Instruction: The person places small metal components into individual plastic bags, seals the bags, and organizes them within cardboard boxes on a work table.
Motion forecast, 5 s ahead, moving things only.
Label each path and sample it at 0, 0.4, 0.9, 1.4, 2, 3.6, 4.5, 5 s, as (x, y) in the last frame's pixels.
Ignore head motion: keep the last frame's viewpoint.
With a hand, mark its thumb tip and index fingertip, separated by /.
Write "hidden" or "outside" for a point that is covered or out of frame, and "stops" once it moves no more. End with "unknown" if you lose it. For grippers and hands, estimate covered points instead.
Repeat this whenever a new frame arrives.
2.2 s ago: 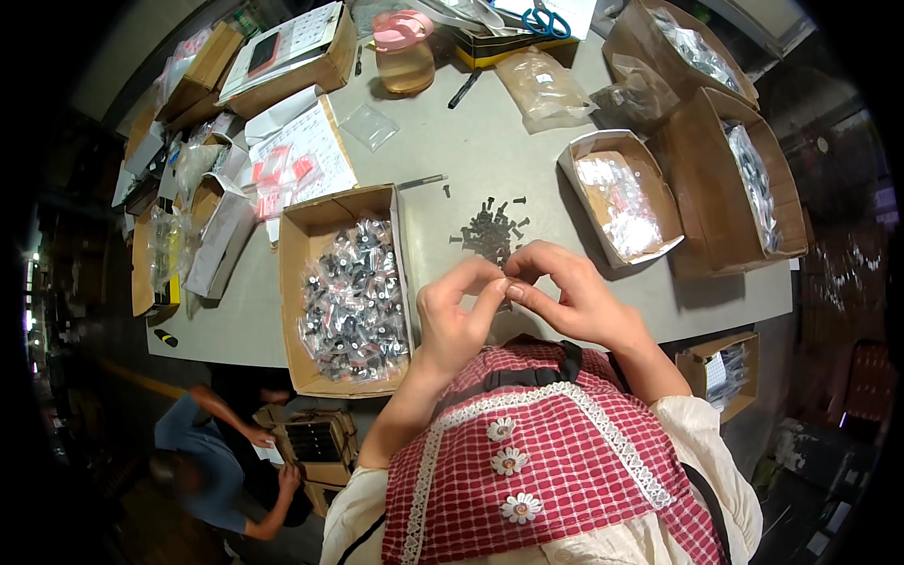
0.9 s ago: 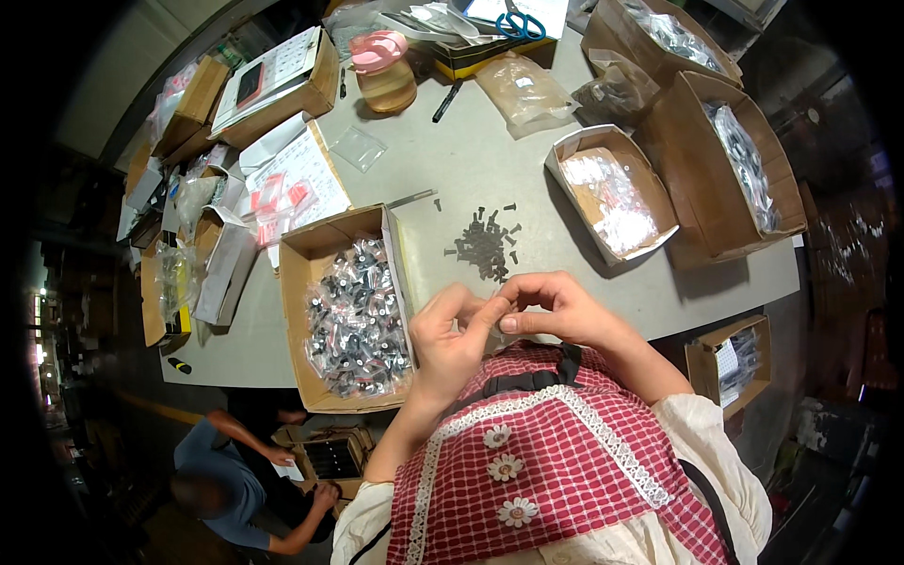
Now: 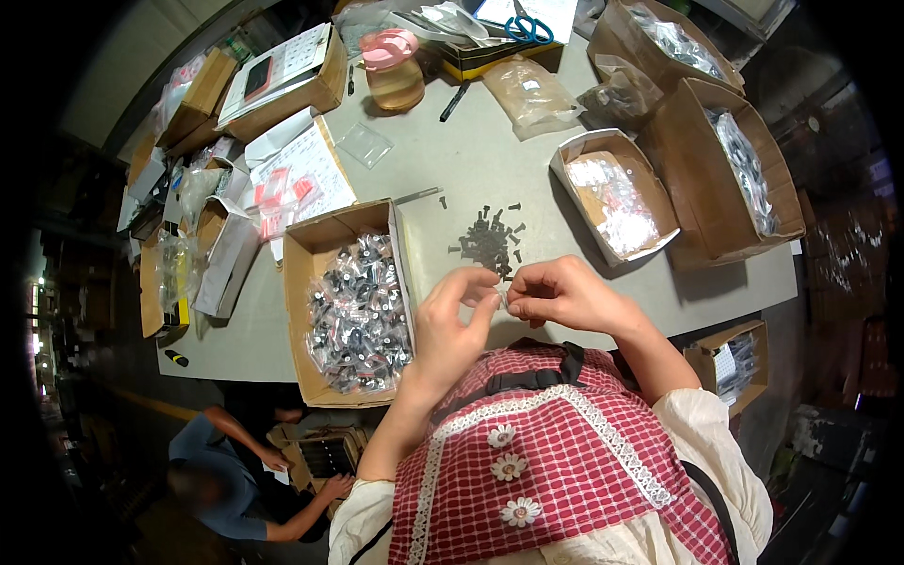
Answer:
small clear zip bag: (503, 298) (507, 310) (505, 318) (503, 320) (508, 314) hidden hidden (546, 287)
left hand: (493, 296)/(489, 278) (505, 304)/(502, 305) (502, 309)/(500, 313) (499, 315)/(501, 316) (504, 309)/(506, 308) (471, 358)/(471, 357) (516, 301)/(508, 278) (546, 275)/(546, 269)
right hand: (514, 311)/(514, 305) (507, 322)/(516, 320) (508, 319)/(515, 325) (508, 322)/(515, 326) (508, 314)/(517, 316) (410, 432)/(416, 427) (519, 296)/(520, 298) (566, 295)/(562, 266)

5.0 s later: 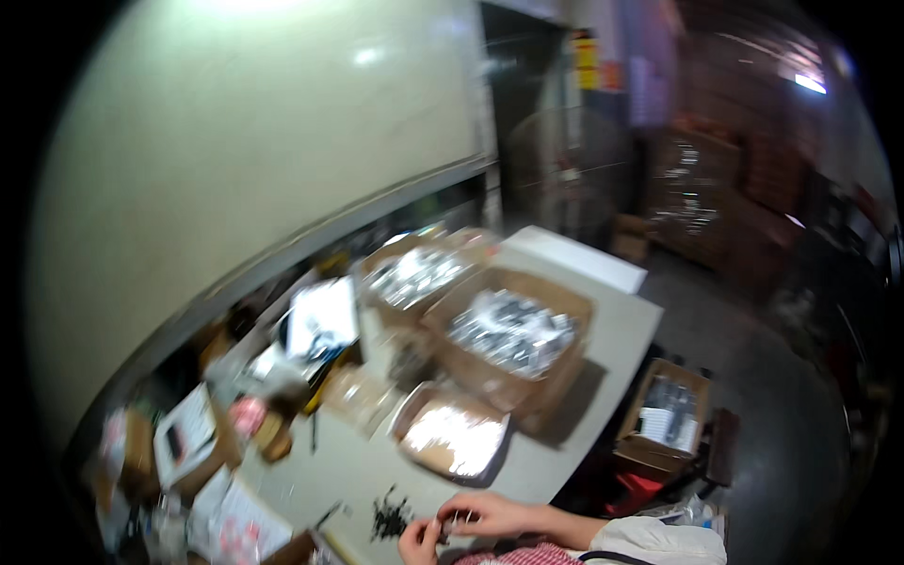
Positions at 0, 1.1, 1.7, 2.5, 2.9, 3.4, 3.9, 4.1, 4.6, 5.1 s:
small clear zip bag: hidden hidden hidden hidden hidden hidden (452, 462) (440, 520) (447, 537) (447, 547)
left hand: (439, 525)/(440, 519) (467, 520)/(469, 516) (458, 528)/(457, 526) (370, 531)/(379, 529) outside outside (404, 536)/(402, 527) (427, 518)/(443, 509) (437, 538)/(438, 536) (432, 533)/(426, 534)
right hand: (452, 531)/(439, 515) (476, 518)/(475, 500) (462, 533)/(468, 527) (490, 468)/(492, 458) (514, 451)/(511, 443) (467, 464)/(461, 451) (459, 458)/(453, 456) (453, 516)/(440, 511) (450, 531)/(446, 521) (454, 544)/(465, 542)

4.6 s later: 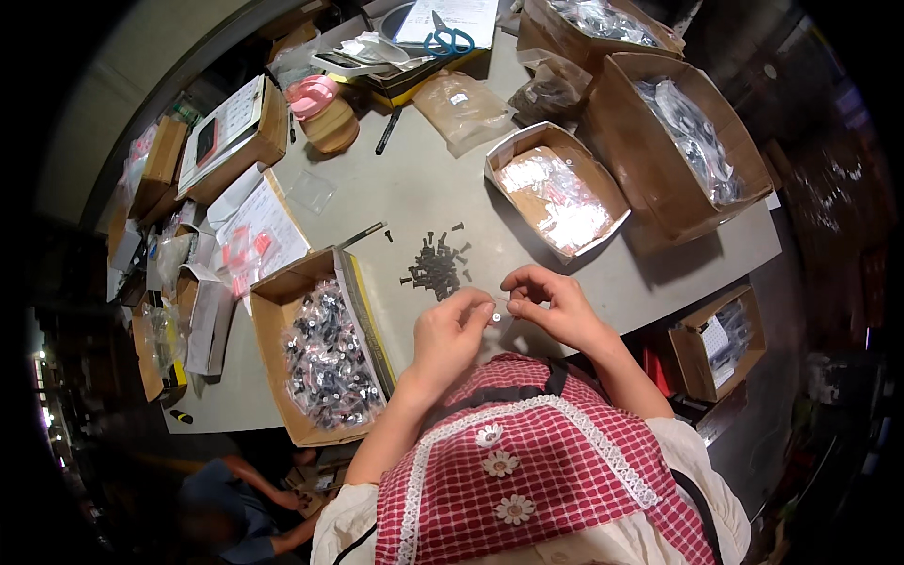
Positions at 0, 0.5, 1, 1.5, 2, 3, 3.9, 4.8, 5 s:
small clear zip bag: (499, 311) (495, 326) (501, 335) (469, 327) (440, 315) (434, 316) (446, 316) (446, 316) (442, 323)
few small black screws: hidden hidden hidden hidden hidden (483, 245) (443, 300) (444, 322) (440, 326)
left hand: (488, 307)/(488, 304) (491, 301)/(482, 298) (497, 335)/(490, 335) (474, 341)/(465, 310) (448, 322)/(439, 301) (445, 319)/(436, 300) (455, 329)/(441, 300) (453, 331)/(448, 297) (455, 334)/(456, 304)
right hand: (508, 306)/(507, 291) (504, 325)/(515, 328) (501, 334)/(509, 331) (475, 320)/(475, 307) (474, 273)/(482, 267) (486, 244)/(489, 239) (446, 299)/(445, 302) (467, 313)/(441, 287) (462, 323)/(437, 308)

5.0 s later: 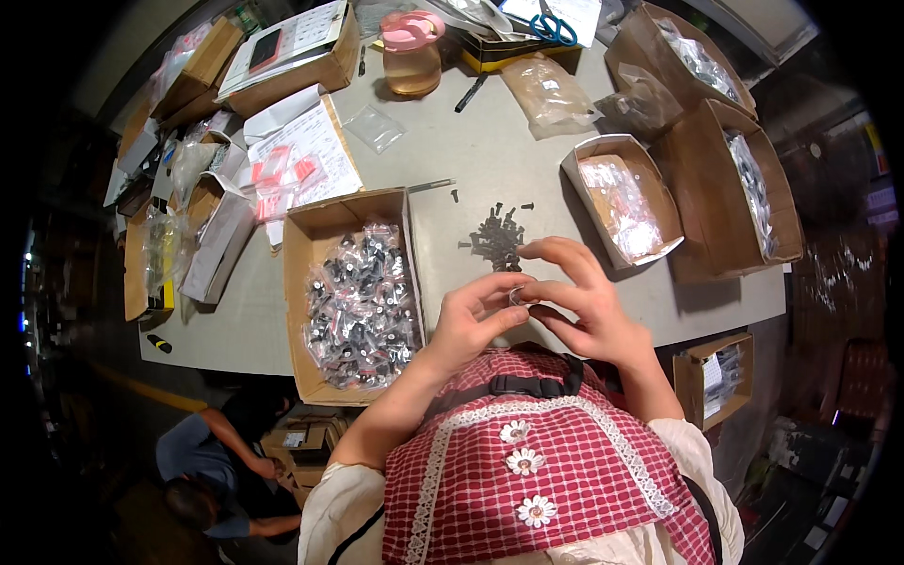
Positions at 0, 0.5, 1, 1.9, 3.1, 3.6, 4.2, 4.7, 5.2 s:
small clear zip bag: (517, 298) (509, 306) (497, 310) hidden hidden hidden hidden hidden hidden
small clear zip bag: hidden hidden hidden (614, 216) (488, 285) (490, 281) (491, 273) (480, 298) (505, 337)
few small black screws: (514, 301) (511, 317) (496, 313) hidden hidden hidden hidden hidden hidden
few small black screws: hidden hidden hidden hidden hidden (531, 201) (568, 241) (569, 273) (556, 302)
left hand: (524, 312)/(528, 282) (505, 295)/(502, 297) (477, 294)/(473, 298) (441, 269)/(446, 258) (483, 277)/(481, 266) (488, 280)/(480, 260) (489, 277)/(487, 256) (473, 279)/(475, 268) (499, 320)/(497, 325)
right hand: (543, 302)/(527, 282) (518, 303)/(518, 282) (527, 312)/(528, 303) (622, 213)/(612, 213) (527, 189)/(520, 179) (539, 203)/(538, 198) (564, 242)/(562, 242) (574, 270)/(571, 269) (559, 296)/(553, 300)

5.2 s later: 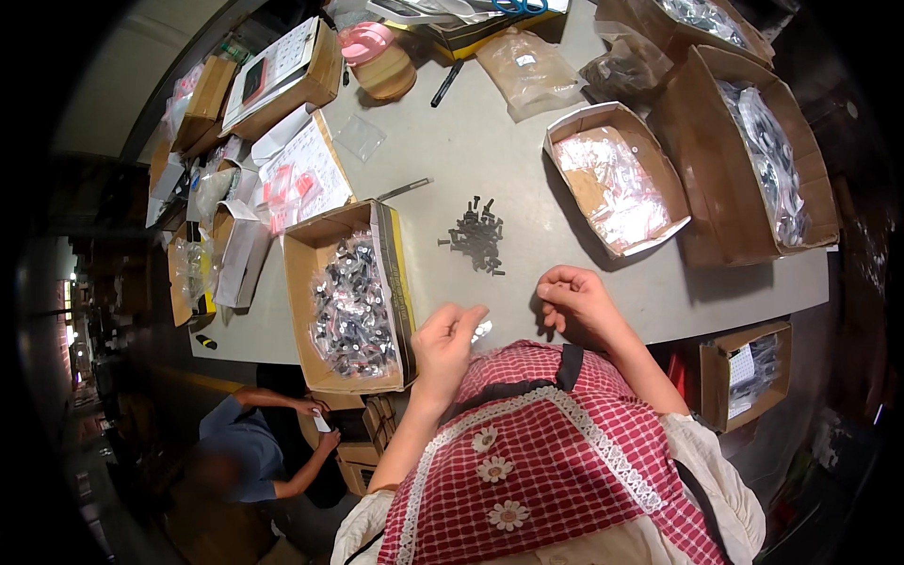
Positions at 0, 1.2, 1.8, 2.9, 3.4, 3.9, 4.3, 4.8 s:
small clear zip bag: (480, 332) (546, 309) (548, 304) (562, 317) (550, 310) (537, 303) (502, 296) (504, 295)
few small black screws: (541, 294) (570, 290) hidden hidden hidden hidden hidden (499, 294)
left hand: (473, 316)/(473, 320) (542, 313)/(518, 277) (546, 315)/(519, 263) (553, 314)/(556, 329) (553, 317)/(541, 328) (542, 314)/(543, 276) (511, 308)/(500, 282) (517, 305)/(513, 269)
right hand: (542, 289)/(539, 292) (558, 269)/(563, 295) (557, 291)/(564, 302) (576, 315)/(576, 327) (560, 305)/(568, 300) (545, 296)/(549, 296) (521, 269)/(517, 283) (525, 263)/(490, 250)

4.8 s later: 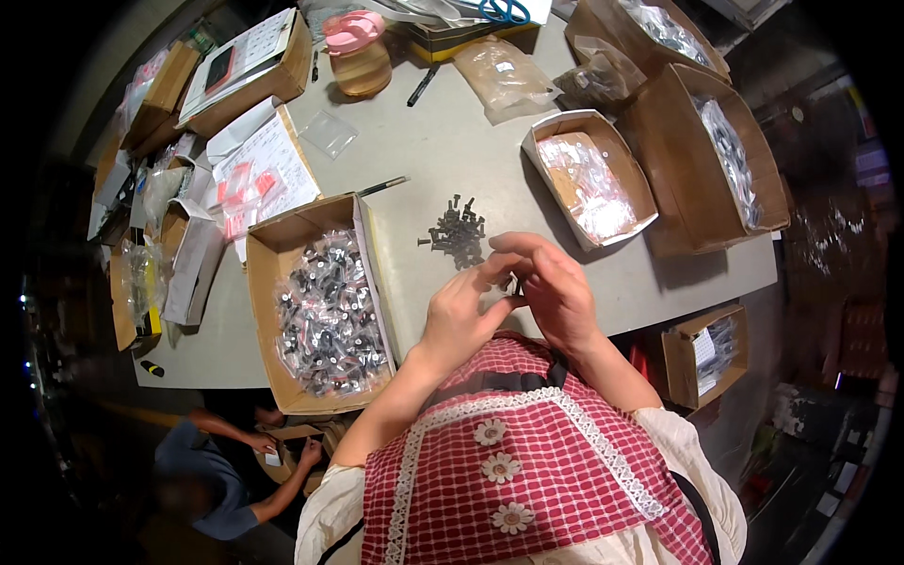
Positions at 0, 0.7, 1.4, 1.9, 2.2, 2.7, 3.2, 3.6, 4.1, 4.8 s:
small clear zip bag: (499, 290) (502, 296) (531, 266) (493, 310) (479, 325) hidden hidden hidden hidden hidden
small clear zip bag: hidden hidden hidden hidden hidden hidden hidden (599, 171) (496, 274) (487, 305)
few small black screws: (510, 284) (502, 297) (526, 269) hidden hidden hidden hidden hidden hidden hidden
left hand: (511, 300)/(510, 262) (516, 305)/(508, 274) (500, 288)/(485, 253) (485, 304)/(481, 299) (468, 321)/(464, 318) (312, 285)/(308, 272) (387, 279)/(390, 262) (411, 272)/(406, 247) (486, 271)/(481, 273) (484, 292)/(478, 277)
right hand: (540, 249)/(494, 241) (532, 296)/(523, 278) (554, 262)/(545, 254) (499, 309)/(499, 292) (486, 321)/(487, 312) (573, 198)/(585, 187) (587, 182)/(597, 174) (603, 163)/(589, 162) (510, 290)/(488, 252) (496, 310)/(508, 312)

